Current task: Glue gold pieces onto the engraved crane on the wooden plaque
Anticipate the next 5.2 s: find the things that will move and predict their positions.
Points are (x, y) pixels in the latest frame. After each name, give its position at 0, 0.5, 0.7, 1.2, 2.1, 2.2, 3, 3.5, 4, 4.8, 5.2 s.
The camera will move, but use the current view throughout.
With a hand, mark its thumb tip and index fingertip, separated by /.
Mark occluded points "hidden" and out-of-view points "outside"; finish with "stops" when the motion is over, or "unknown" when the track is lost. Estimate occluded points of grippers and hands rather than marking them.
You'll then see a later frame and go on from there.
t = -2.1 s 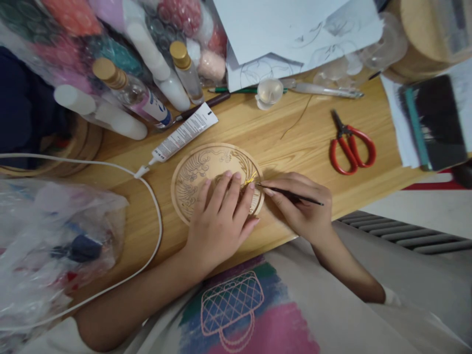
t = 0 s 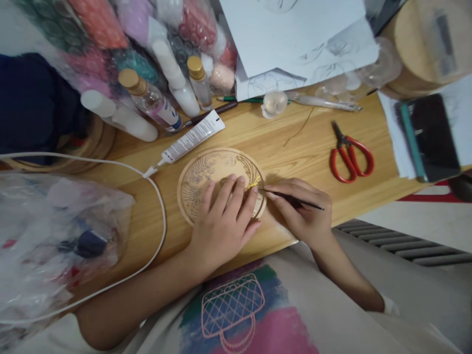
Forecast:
black tweezers: (292, 199) (292, 199) (292, 199) (292, 198) (291, 198) (293, 198) (305, 196) (299, 198) stops
left hand: (254, 217)/(256, 190) (256, 216)/(256, 189) (257, 216)/(256, 189) (257, 217)/(256, 189) (258, 216)/(256, 190) (259, 217)/(256, 189) (258, 219)/(254, 189) (257, 218)/(253, 184) (258, 218)/(253, 178) (258, 218)/(252, 179) (258, 218)/(258, 189)
right hand: (270, 196)/(263, 191) (270, 197)/(263, 191) (270, 196)/(263, 191) (270, 196)/(263, 192) (270, 195)/(263, 192) (271, 195)/(265, 192) (276, 192)/(273, 189) (272, 195)/(268, 191) stops

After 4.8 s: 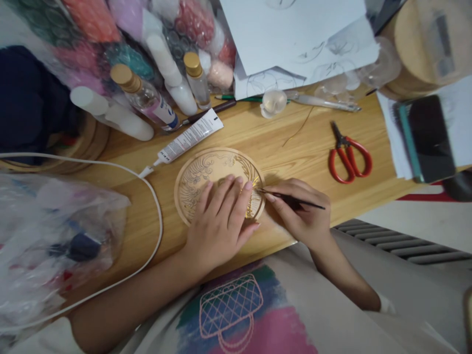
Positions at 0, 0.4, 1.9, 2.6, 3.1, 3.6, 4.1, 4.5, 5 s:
left hand: (257, 219)/(250, 180) (256, 219)/(256, 190) (255, 219)/(254, 191) (256, 218)/(254, 191) (254, 218)/(254, 191) (257, 219)/(254, 191) (256, 219)/(253, 190) (257, 219)/(251, 185) (257, 219)/(250, 186)

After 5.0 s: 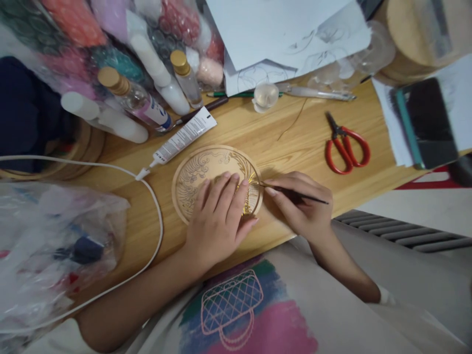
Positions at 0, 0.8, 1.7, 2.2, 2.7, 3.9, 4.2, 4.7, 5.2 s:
black tweezers: (295, 193) (302, 187) (307, 184) (307, 183) (305, 184) (314, 190) stops
left hand: (255, 215)/(247, 182) (255, 215)/(244, 180) (252, 210)/(245, 180) (244, 204)/(245, 181) (243, 203)/(246, 179) (246, 207)/(250, 183) stops
right hand: (267, 191)/(264, 185) (273, 185)/(271, 181) (279, 181)/(276, 175) (285, 185)/(276, 177) (285, 186)/(275, 178) (285, 189)/(283, 186) (282, 192)/(283, 186) stops

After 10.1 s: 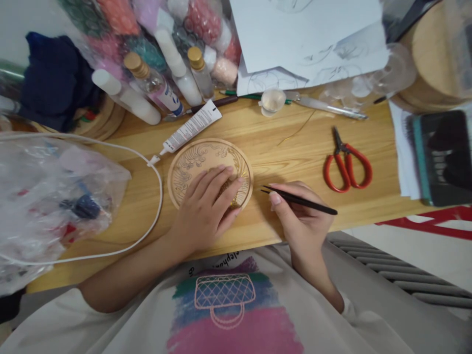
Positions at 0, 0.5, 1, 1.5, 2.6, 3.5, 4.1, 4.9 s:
black tweezers: (299, 200) (299, 199) (285, 183) (281, 182) (281, 184) (279, 185) (277, 185) (272, 185)
left hand: (236, 206)/(241, 181) (236, 206)/(245, 184) (238, 205)/(245, 185) (239, 206)/(246, 184) (232, 204)/(237, 184) (236, 206)/(245, 194) (232, 205)/(243, 194) (232, 203)/(240, 192)
right hand: (270, 194)/(269, 186) (270, 194)/(269, 186) (260, 186)/(254, 181) (257, 185)/(252, 181) (258, 186)/(252, 183) (257, 187)/(250, 184) (256, 187)/(248, 183) (251, 187)/(243, 184)

